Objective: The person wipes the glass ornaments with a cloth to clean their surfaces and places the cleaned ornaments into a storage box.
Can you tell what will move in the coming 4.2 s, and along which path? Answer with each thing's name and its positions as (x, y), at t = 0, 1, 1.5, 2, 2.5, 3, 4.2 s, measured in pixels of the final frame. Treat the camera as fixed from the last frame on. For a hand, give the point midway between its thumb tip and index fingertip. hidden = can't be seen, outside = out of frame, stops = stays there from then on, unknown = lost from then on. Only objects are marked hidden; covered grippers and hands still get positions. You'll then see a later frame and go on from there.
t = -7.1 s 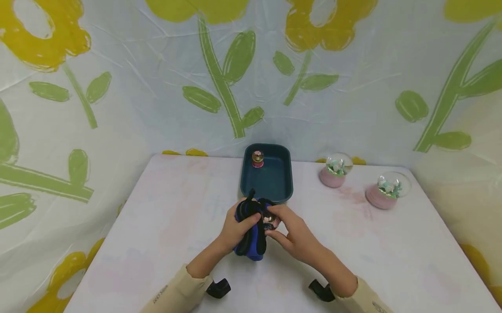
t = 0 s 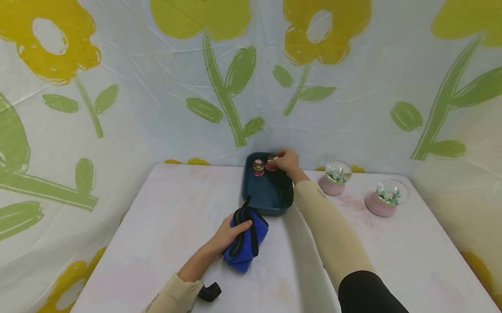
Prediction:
right hand: (282, 159) (277, 162) (277, 162) (276, 163) (281, 156) (324, 162) (345, 185)

